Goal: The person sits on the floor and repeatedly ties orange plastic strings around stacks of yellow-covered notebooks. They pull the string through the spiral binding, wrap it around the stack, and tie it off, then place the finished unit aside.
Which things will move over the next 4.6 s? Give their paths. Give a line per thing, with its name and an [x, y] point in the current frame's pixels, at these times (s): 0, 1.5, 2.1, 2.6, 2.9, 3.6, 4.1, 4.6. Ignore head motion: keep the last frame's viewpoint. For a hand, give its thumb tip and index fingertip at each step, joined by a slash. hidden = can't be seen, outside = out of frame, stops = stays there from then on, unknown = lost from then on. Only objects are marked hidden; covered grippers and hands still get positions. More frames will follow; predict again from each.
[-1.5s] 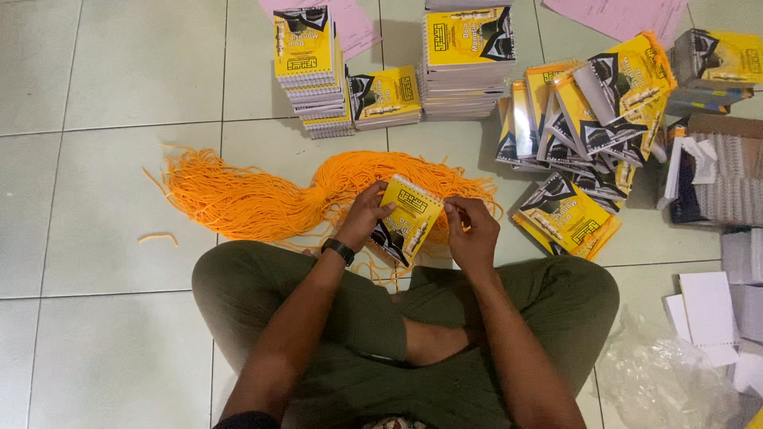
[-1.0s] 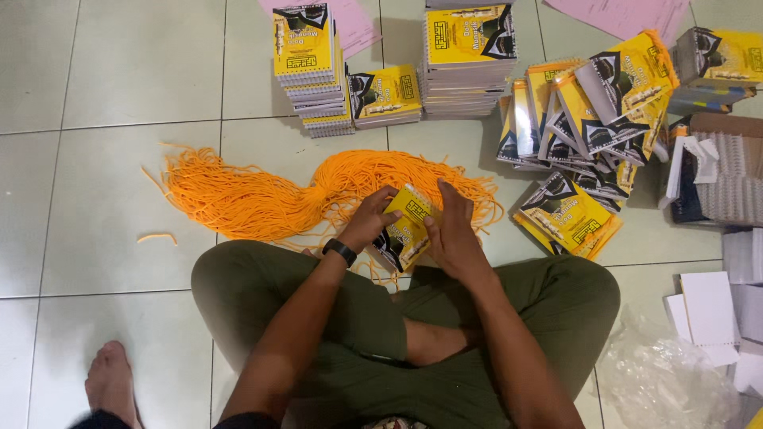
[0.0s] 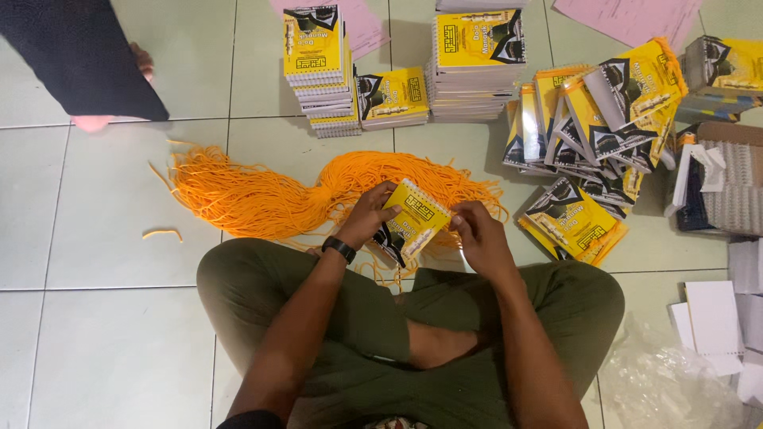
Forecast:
yellow spiral notebook: [410, 223] [407, 229] [352, 201] [390, 198] [401, 196] stops
orange string: [454, 216] [412, 198] [275, 116] [333, 129] [456, 224] [415, 226] [411, 219] [420, 215]
left hand: [402, 206]/[405, 194] [405, 192]/[410, 185] [164, 82]/[152, 82] [231, 84]/[243, 98] [436, 250]/[432, 256] [413, 220]/[418, 218] [409, 214]/[412, 217] [410, 204]/[411, 201]
right hand: [456, 217]/[453, 209] [431, 221]/[432, 195] [438, 222]/[438, 215] [480, 210]/[475, 221] [477, 203]/[474, 195] [412, 229]/[421, 205] [423, 227]/[414, 206] [433, 212]/[431, 213]

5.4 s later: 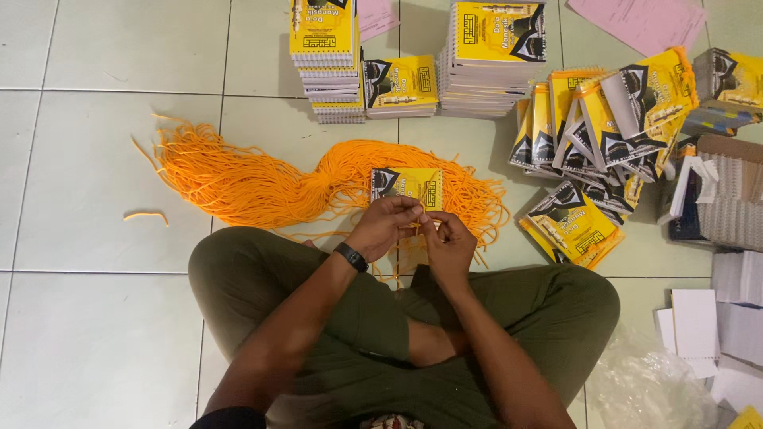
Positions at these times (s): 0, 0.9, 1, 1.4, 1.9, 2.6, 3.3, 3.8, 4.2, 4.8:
left hand: [421, 207]/[426, 207] [427, 212]/[428, 210] [426, 210]/[428, 210] [426, 214]/[431, 216] [423, 210]/[430, 214] [427, 217]/[424, 213] [424, 213]/[434, 205] [422, 210]/[430, 206] [427, 210]/[433, 207] [429, 219]/[421, 221]

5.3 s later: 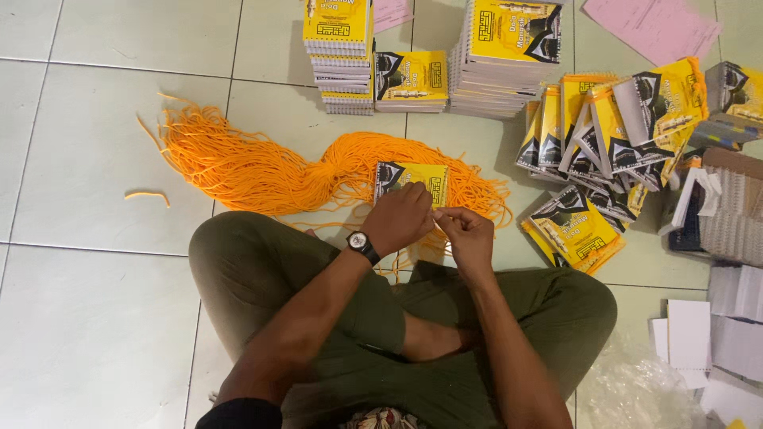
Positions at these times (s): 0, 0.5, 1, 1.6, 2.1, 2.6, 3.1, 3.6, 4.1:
yellow spiral notebook: [411, 185] [411, 185] [411, 185] [410, 188] [348, 160] [319, 156] [325, 187] [403, 314] [388, 241]
orange string: [434, 217] [432, 217] [441, 216] [498, 269] [514, 224] [429, 178] [432, 198] [415, 235] [412, 202]
left hand: [431, 210]/[423, 205] [428, 212]/[425, 206] [431, 227]/[430, 221] [431, 190]/[433, 166] [351, 131]/[338, 118] [330, 120]/[332, 111] [329, 152]/[334, 147] [440, 297]/[426, 283] [383, 201]/[373, 193]
right hand: [435, 214]/[437, 212] [436, 214]/[435, 215] [448, 210]/[444, 219] [593, 228]/[590, 229] [545, 207]/[544, 209] [483, 217]/[482, 212] [488, 223]/[486, 220] [407, 195]/[407, 196] [448, 227]/[442, 230]

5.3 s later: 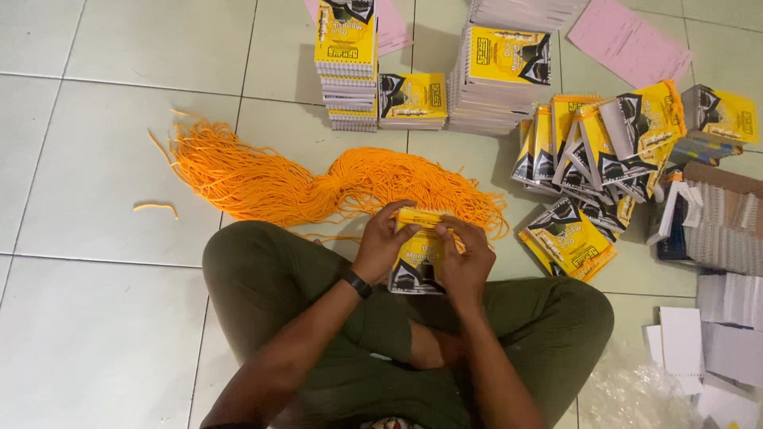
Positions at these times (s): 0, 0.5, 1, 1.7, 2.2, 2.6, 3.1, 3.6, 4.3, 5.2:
yellow spiral notebook: [417, 250] [425, 253] [418, 262] [417, 265] [415, 267] [419, 265] [420, 271] [417, 271] [571, 228] [582, 236]
orange string: [420, 217] [435, 220] [427, 231] [426, 231] [425, 234] [428, 231] [430, 239] [429, 242] [611, 219] [618, 239]
orange string: hidden hidden hidden hidden hidden hidden hidden hidden [400, 231] [420, 245]
left hand: [417, 223]/[414, 202] [422, 226]/[427, 210] [412, 233]/[418, 227] [404, 238]/[420, 229] [405, 235]/[418, 229] [411, 234]/[421, 233] [424, 239]/[430, 234] [423, 239]/[428, 237] [398, 236]/[396, 224] [420, 237]/[423, 237]
right hand: [446, 227]/[440, 221] [438, 224]/[444, 224] [437, 230]/[439, 224] [439, 231]/[435, 228] [435, 233]/[430, 231] [436, 237]/[432, 232] [445, 232]/[441, 231] [441, 234]/[433, 236] [582, 239]/[602, 234] [416, 247]/[419, 225]

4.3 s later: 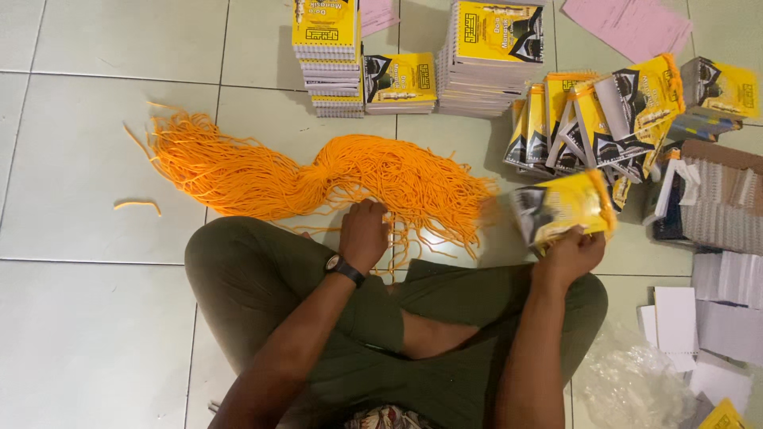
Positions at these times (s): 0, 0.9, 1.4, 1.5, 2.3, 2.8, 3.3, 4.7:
orange string: [603, 199] [611, 219] stops
yellow spiral notebook: [324, 19] [324, 19] [324, 19] [324, 19] [324, 19] [324, 19] [324, 9] [416, 207]
orange string: [389, 219] [407, 234] [432, 197] [450, 200] [474, 216] [482, 206] [482, 201] [472, 216]
left hand: [386, 224]/[384, 211] [407, 226]/[409, 226] [390, 181]/[398, 176] [386, 189]/[393, 184] [404, 116]/[415, 77] [394, 102]/[394, 105] [338, 41]/[341, 29] [410, 185]/[412, 161]
right hand: [573, 221]/[594, 215] [402, 236]/[406, 213] [484, 204]/[469, 205] [519, 206]/[507, 206] [471, 217]/[470, 207] [497, 207]/[513, 184] [486, 202]/[480, 201] [486, 209]/[498, 184]

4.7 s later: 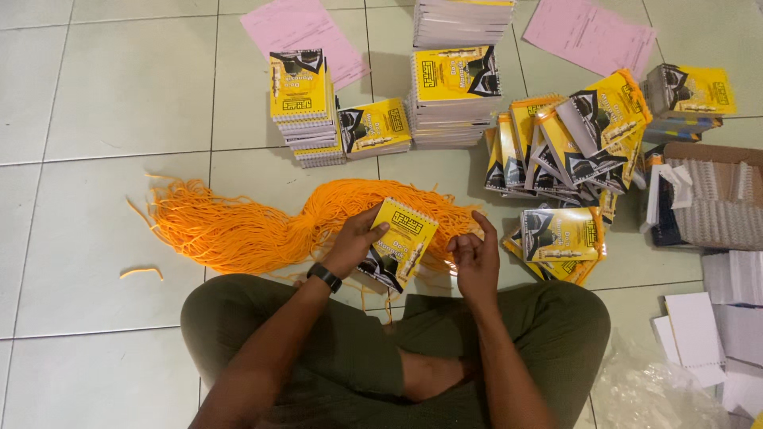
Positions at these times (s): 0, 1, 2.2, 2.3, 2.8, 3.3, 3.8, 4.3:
right hand: [465, 238]/[474, 212] [458, 243]/[459, 220] [446, 244]/[459, 220] [446, 244]/[449, 233] [450, 240]/[447, 245] [455, 239]/[448, 248] [452, 238]/[446, 231] [455, 245]/[457, 228]

